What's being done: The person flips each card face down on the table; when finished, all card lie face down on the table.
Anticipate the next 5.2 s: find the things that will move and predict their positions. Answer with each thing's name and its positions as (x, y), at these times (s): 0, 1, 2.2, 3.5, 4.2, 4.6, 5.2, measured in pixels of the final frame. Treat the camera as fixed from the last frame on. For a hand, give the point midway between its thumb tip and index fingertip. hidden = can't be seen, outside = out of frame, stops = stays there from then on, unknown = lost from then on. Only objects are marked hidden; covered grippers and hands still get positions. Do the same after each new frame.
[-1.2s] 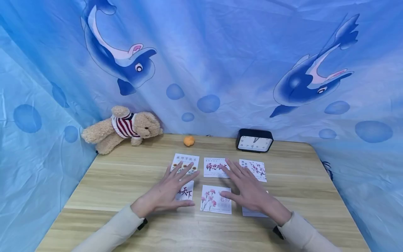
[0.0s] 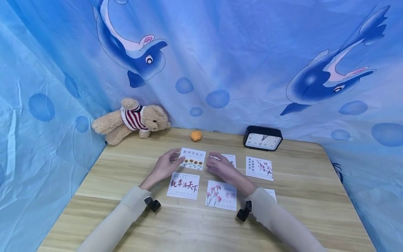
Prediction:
sunflower greeting card: (192, 159) (191, 158) (196, 151) (194, 150) (192, 151) (193, 153) (192, 157)
left hand: (178, 154) (183, 158) (193, 154) (184, 150) (176, 152) (175, 155) (175, 159)
right hand: (205, 158) (203, 155) (195, 151) (195, 154) (200, 155) (201, 157) (200, 161)

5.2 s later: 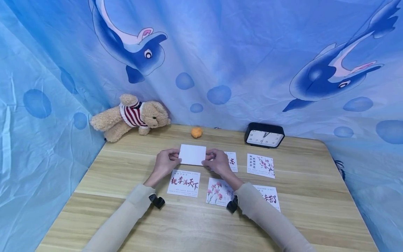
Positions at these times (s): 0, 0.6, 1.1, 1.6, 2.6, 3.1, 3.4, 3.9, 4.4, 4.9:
left hand: (176, 156) (175, 156) (175, 153) (194, 152) (211, 161) (213, 161) stops
right hand: (201, 158) (199, 159) (203, 154) (222, 148) (235, 160) (235, 161) (236, 159) (237, 157) (239, 155) (239, 153)

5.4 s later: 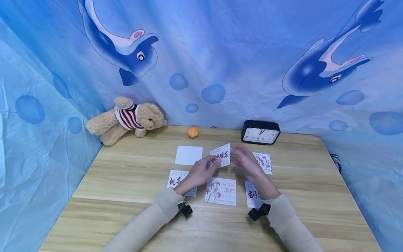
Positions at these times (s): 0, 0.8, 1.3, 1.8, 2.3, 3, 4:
left hand: (215, 159) (216, 155) (211, 154) (207, 154) (206, 156) (207, 160) (207, 160)
right hand: (229, 149) (217, 156) (221, 154) (230, 154) (231, 156) (231, 159) (230, 159)

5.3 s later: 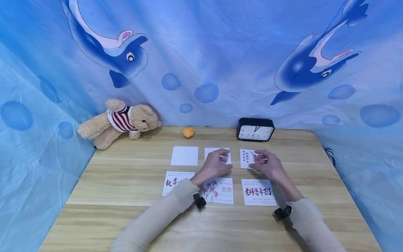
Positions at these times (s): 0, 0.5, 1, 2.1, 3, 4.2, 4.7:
left hand: (228, 160) (240, 162) (245, 163) (246, 163) (245, 164) (252, 157) (253, 154)
right hand: (250, 159) (263, 158) (264, 162) (267, 160) (269, 158) (259, 151) (253, 154)

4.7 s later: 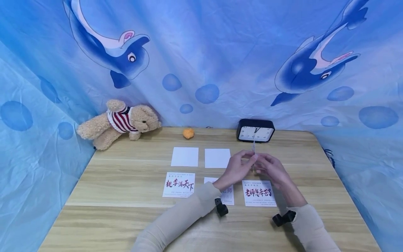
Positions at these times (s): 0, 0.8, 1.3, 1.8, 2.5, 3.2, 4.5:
left hand: (253, 155) (245, 154) (241, 158) (239, 162) (238, 162) (238, 166) (201, 162)
right hand: (254, 155) (257, 156) (262, 158) (263, 158) (262, 158) (261, 158) (214, 168)

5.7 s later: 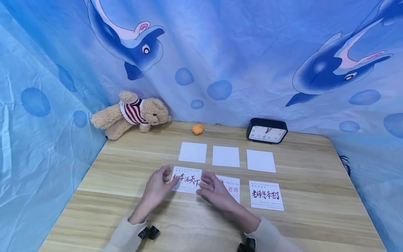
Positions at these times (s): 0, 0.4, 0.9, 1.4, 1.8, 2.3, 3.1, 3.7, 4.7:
left hand: (171, 174) (172, 176) (172, 177) (174, 178) (180, 178) (182, 177) (185, 177) (179, 177) (168, 178)
right hand: (196, 183) (196, 183) (197, 182) (201, 180) (200, 176) (195, 175) (187, 176) (191, 177) (200, 174)

